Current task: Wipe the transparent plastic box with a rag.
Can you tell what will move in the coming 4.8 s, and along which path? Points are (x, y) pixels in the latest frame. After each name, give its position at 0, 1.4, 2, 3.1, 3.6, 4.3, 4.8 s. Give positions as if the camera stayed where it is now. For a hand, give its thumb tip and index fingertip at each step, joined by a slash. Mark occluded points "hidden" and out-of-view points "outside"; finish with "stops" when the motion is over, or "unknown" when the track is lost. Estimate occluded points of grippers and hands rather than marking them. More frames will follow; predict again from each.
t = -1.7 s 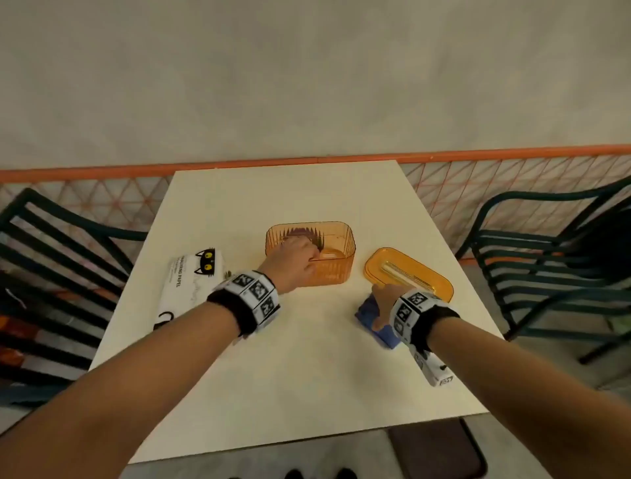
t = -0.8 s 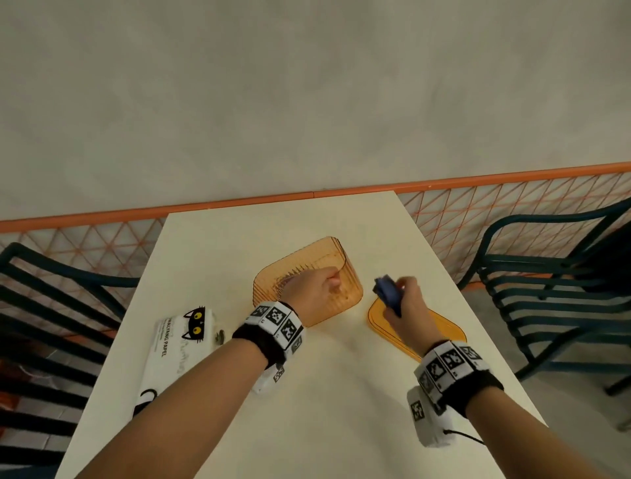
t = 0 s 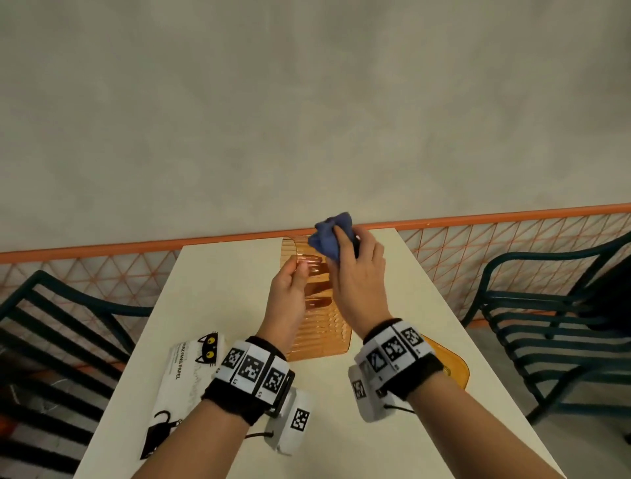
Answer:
transparent orange plastic box: (315, 299) (293, 311) (290, 280) (304, 297) (287, 335) (293, 326) (288, 322)
blue rag: (331, 235) (281, 272) (301, 253) (295, 258) (288, 285) (278, 278) (291, 278)
left hand: (305, 260)/(320, 251) (266, 254)/(298, 260) (280, 280)/(306, 272) (281, 291)/(290, 271) (267, 316)/(287, 268) (261, 286)/(285, 275) (276, 302)/(287, 281)
right hand: (331, 257)/(337, 230) (292, 289)/(271, 266) (303, 262)/(291, 239) (312, 273)/(291, 251) (305, 303)/(282, 283) (294, 292)/(273, 271) (309, 298)/(282, 272)

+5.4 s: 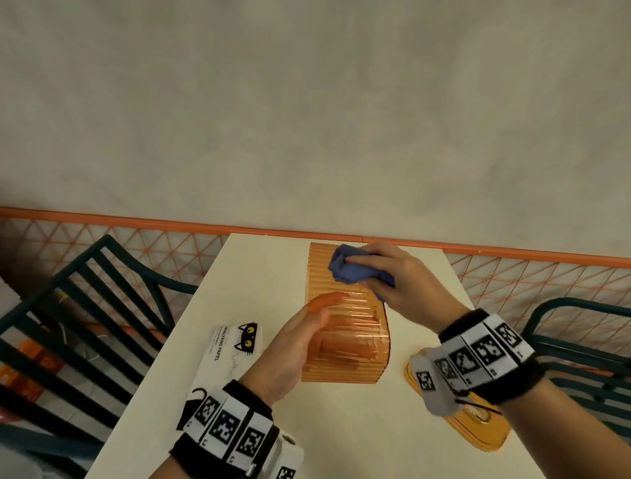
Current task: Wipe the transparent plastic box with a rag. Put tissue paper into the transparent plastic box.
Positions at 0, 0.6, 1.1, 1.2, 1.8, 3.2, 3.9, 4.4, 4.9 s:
transparent orange plastic box: (347, 316) (344, 320) (344, 327) (348, 343) (346, 350) (342, 363) stops
blue rag: (355, 267) (351, 291) (397, 391) (397, 397) (398, 409) (389, 418) stops
cat-print tissue wrapper: (223, 367) (223, 367) (223, 367) (223, 367) (223, 367) (222, 373) (163, 375) (168, 379) (178, 377)
left hand: (331, 306)/(345, 296) (326, 309)/(344, 300) (325, 354)/(341, 345) (322, 363)/(336, 362) (315, 369)/(326, 375) (221, 417)/(223, 388) (151, 408)/(163, 398) (152, 404)/(114, 391) (265, 372)/(235, 359)
right hand: (363, 285)/(343, 261) (360, 309)/(341, 286) (406, 394)/(385, 384) (402, 398)/(382, 385) (404, 429)/(384, 402) (257, 381)/(261, 394) (273, 387)/(274, 400) (272, 378)/(273, 398) (361, 343)/(369, 335)

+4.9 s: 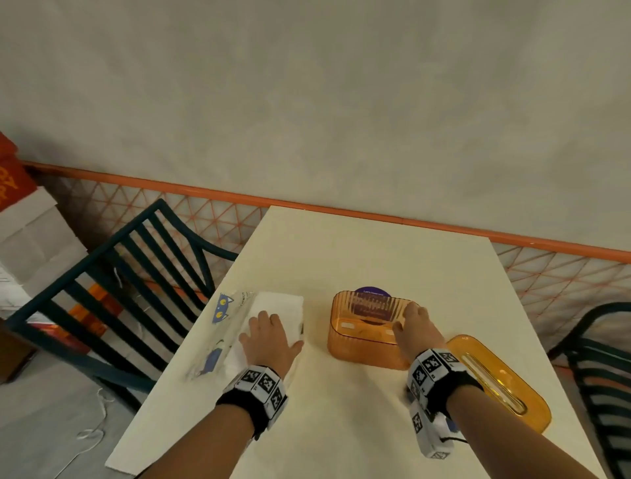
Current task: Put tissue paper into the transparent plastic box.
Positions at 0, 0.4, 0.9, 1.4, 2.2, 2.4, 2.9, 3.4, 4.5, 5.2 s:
white tissue stack: (274, 318) (274, 318) (270, 322) (298, 264) (373, 298) (380, 303) (388, 295) (382, 316) (380, 325) (380, 325)
left hand: (300, 336)/(273, 321) (284, 330)/(273, 322) (276, 339)/(272, 325) (281, 279)/(277, 275) (312, 276)/(342, 286) (339, 282)/(341, 289) (356, 281)/(348, 280) (350, 300)/(346, 302) (287, 312)/(280, 304) (284, 331)/(280, 320)
right hand: (396, 320)/(404, 313) (425, 336)/(429, 326) (424, 339)/(426, 330) (405, 294)/(407, 291) (407, 286)/(396, 273) (414, 289)/(402, 285) (423, 297)/(426, 290) (411, 310)/(410, 310) (418, 320)/(421, 300) (417, 332)/(417, 315)

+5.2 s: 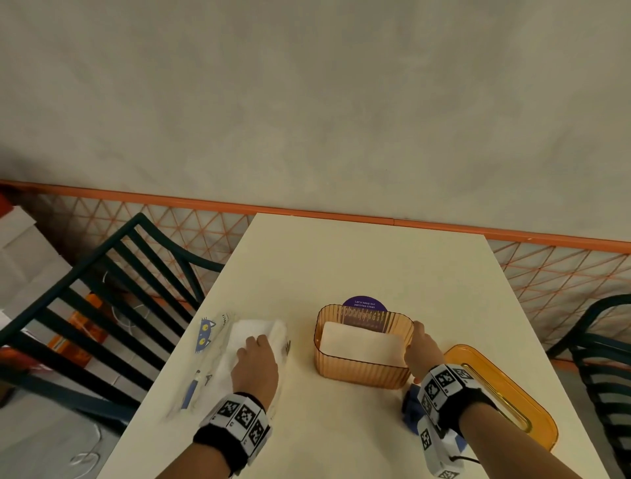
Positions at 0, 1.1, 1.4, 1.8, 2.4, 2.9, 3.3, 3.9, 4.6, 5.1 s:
white tissue stack: (251, 344) (303, 287) (345, 314) (354, 311) (366, 327) (377, 314) (372, 330) (367, 340) (365, 350) (365, 350)
left hand: (267, 354)/(263, 341) (280, 303)/(287, 284) (340, 346)/(344, 319) (296, 284)/(328, 290) (329, 292)/(345, 315) (344, 295)/(346, 305) (337, 317)/(325, 315) (340, 333)/(343, 324) (280, 313)/(283, 306) (277, 367)/(256, 350)
right hand: (411, 346)/(411, 327) (369, 278)/(364, 283) (367, 302)/(368, 281) (393, 295)/(383, 281) (395, 311)/(391, 303) (411, 305)/(402, 305) (402, 329)/(402, 338) (386, 341)/(383, 334) (407, 335)/(403, 308) (404, 345)/(419, 318)

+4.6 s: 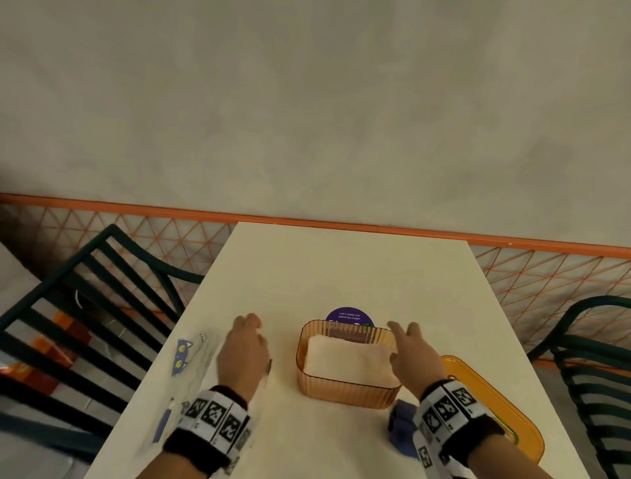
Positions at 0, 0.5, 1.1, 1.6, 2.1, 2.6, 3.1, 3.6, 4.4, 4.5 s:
white tissue stack: (215, 377) (215, 377) (230, 377) (263, 326) (324, 350) (337, 347) (359, 354) (352, 360) (349, 368) (349, 368)
left hand: (260, 331)/(263, 323) (258, 389)/(236, 371) (240, 386)/(239, 371) (252, 324)/(255, 318) (266, 330)/(273, 334) (299, 321)/(310, 325) (320, 334)/(319, 329) (326, 337)/(333, 325) (240, 356)/(242, 352) (246, 374)/(236, 366)
right hand: (393, 350)/(388, 321) (390, 359)/(404, 330) (392, 361)/(405, 331) (343, 301)/(340, 308) (355, 320)/(357, 284) (377, 318)/(373, 294) (394, 347)/(407, 316) (374, 350)/(361, 333) (393, 352)/(394, 322) (394, 355)/(399, 325)

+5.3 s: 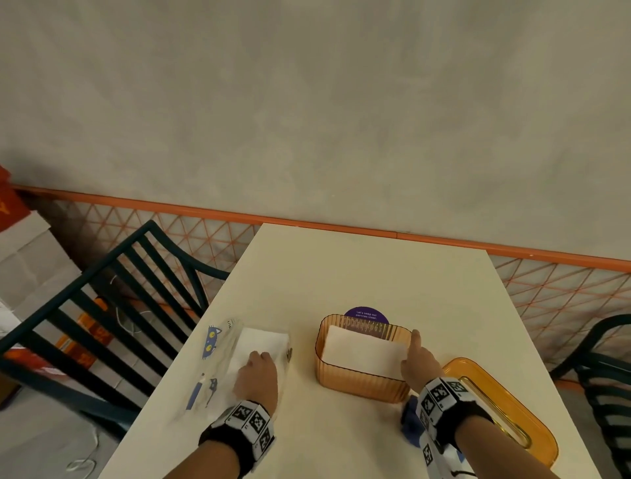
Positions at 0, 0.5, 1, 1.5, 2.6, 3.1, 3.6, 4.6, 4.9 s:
white tissue stack: (258, 353) (295, 296) (348, 324) (368, 326) (364, 335) (370, 359) stops
white tissue stack: hidden (255, 354) (255, 354) (255, 354) (255, 354) (255, 354) (257, 355) (365, 321) (362, 320)
left hand: (263, 375)/(263, 359) (276, 310)/(279, 303) (315, 315)/(313, 302) (324, 308)/(325, 311) (350, 334)/(349, 329) (278, 377)/(261, 362) (267, 378)/(262, 362) (345, 352)/(349, 353) (317, 294)/(309, 278)
right hand: (406, 358)/(414, 329) (369, 299)/(374, 293) (380, 310)/(377, 278) (405, 317)/(421, 292) (385, 359)/(376, 340) (412, 355)/(415, 346) (412, 357)/(415, 350) (369, 302)/(365, 297) (393, 314)/(390, 284)

